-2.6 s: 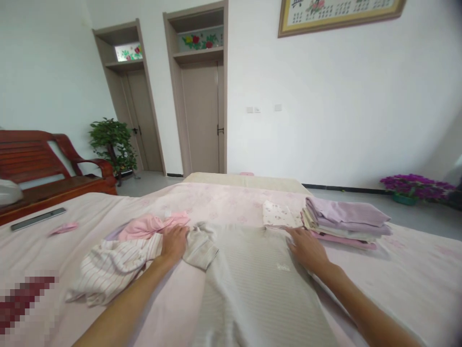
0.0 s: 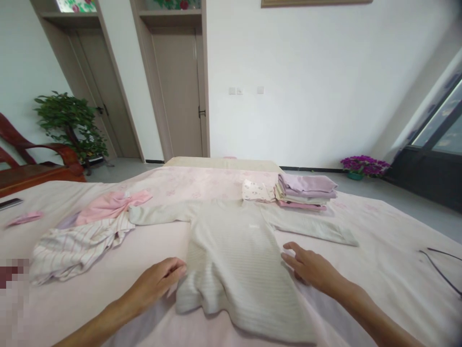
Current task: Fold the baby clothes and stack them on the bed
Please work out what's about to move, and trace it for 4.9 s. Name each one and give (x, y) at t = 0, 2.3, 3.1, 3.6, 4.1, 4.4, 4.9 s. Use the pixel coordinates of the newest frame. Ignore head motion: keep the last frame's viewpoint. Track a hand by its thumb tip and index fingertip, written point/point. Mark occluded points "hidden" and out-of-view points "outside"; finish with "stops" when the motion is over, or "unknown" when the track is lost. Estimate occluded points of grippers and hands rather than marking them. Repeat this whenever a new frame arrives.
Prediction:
left hand: (185, 268)/(184, 276) (217, 223)/(210, 212) (145, 217)/(147, 212) (199, 216)/(200, 207) (155, 214)/(153, 206) (169, 210)/(169, 205) (205, 237)/(203, 223)
right hand: (287, 256)/(284, 251) (321, 224)/(322, 216) (290, 228)/(282, 222) (290, 229)/(283, 222) (288, 229)/(283, 222) (285, 225)/(284, 217) (286, 223)/(289, 214)

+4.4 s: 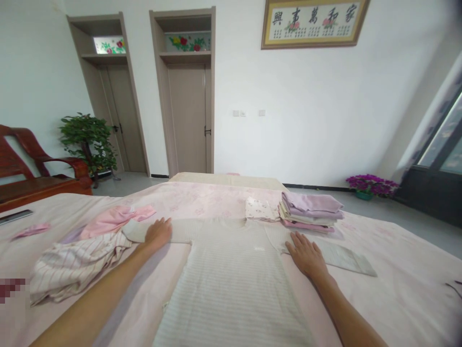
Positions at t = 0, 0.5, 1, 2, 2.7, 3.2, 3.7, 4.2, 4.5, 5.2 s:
left hand: (172, 227)/(171, 221) (207, 257)/(205, 241) unknown
right hand: (291, 247)/(289, 238) (291, 245)/(294, 235) (293, 244)/(297, 236) (296, 244)/(295, 236) (266, 256)/(265, 240) (277, 255)/(275, 241) (275, 252)/(277, 239) stops

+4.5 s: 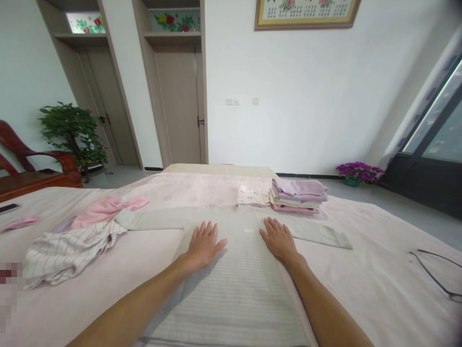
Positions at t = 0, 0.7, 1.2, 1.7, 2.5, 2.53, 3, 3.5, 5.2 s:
left hand: (223, 241)/(215, 227) (197, 268)/(196, 242) (174, 244)/(171, 231) unknown

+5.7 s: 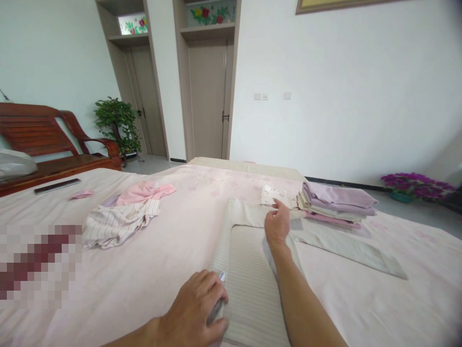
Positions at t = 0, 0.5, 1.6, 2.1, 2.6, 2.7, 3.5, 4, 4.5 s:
left hand: (221, 318)/(226, 304) (217, 299)/(212, 308) (226, 242)/(229, 238) (235, 217)/(235, 209) (230, 213)/(234, 209) (231, 213)/(234, 207) (229, 211)/(230, 203) (227, 210)/(232, 206) (228, 212)/(233, 207)
right hand: (271, 213)/(273, 202) (236, 228)/(233, 220) (239, 222)/(235, 221) (292, 217)/(296, 218) (293, 219)/(293, 220) (291, 215)/(291, 214) (242, 277)/(234, 273) (228, 290)/(225, 289) (223, 296)/(223, 294)

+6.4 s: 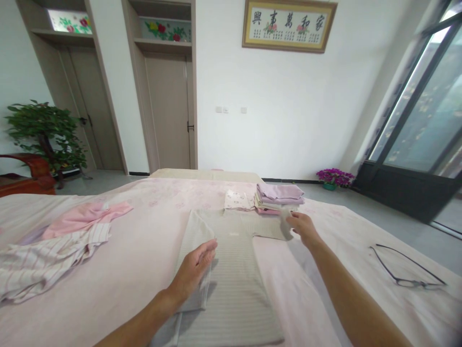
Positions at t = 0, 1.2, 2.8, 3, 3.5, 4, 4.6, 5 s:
pale gray-green striped long-sleeve baby shirt: (225, 265) (212, 266) (211, 254) (212, 258) (212, 257) (215, 258) (212, 264) (212, 264)
left hand: (215, 253)/(218, 242) (191, 207)/(191, 205) (220, 285)/(229, 280) (228, 303)/(229, 295) (233, 297)/(232, 299) (228, 261)/(231, 251) (221, 277)/(221, 247) (206, 319)/(217, 276)
right hand: (277, 217)/(276, 217) (241, 278)/(235, 256) (234, 209)/(230, 215) (235, 215)/(231, 214) (235, 216)/(233, 210) (239, 214)/(236, 208) (226, 230)/(229, 218) (219, 277)/(217, 254)

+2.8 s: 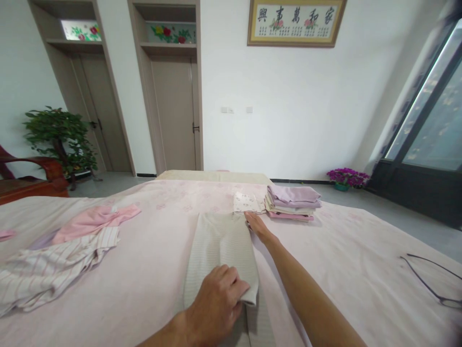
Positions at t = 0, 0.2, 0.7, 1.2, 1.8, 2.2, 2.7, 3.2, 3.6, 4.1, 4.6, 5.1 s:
pale gray-green striped long-sleeve baby shirt: (222, 262) (223, 266) (223, 265) (226, 265) (223, 272) stops
left hand: (236, 301)/(246, 296) (245, 321)/(246, 313) (250, 314)/(249, 317) (244, 274)/(247, 261) (236, 291)/(234, 255) (223, 342)/(232, 290) outside/(225, 318) (185, 291)/(195, 279) (174, 293)/(187, 288) (177, 296)/(187, 296) (177, 302)/(189, 289) (181, 307)/(192, 287)
right hand: (245, 214)/(241, 219) (247, 219)/(241, 218) (246, 220)/(243, 213) (251, 218)/(247, 212) (238, 236)/(240, 222) (234, 290)/(230, 264) (235, 302)/(229, 275) (246, 291)/(237, 279) (265, 290)/(243, 286) (262, 294)/(239, 284) (250, 304)/(236, 280) (251, 311)/(236, 290)

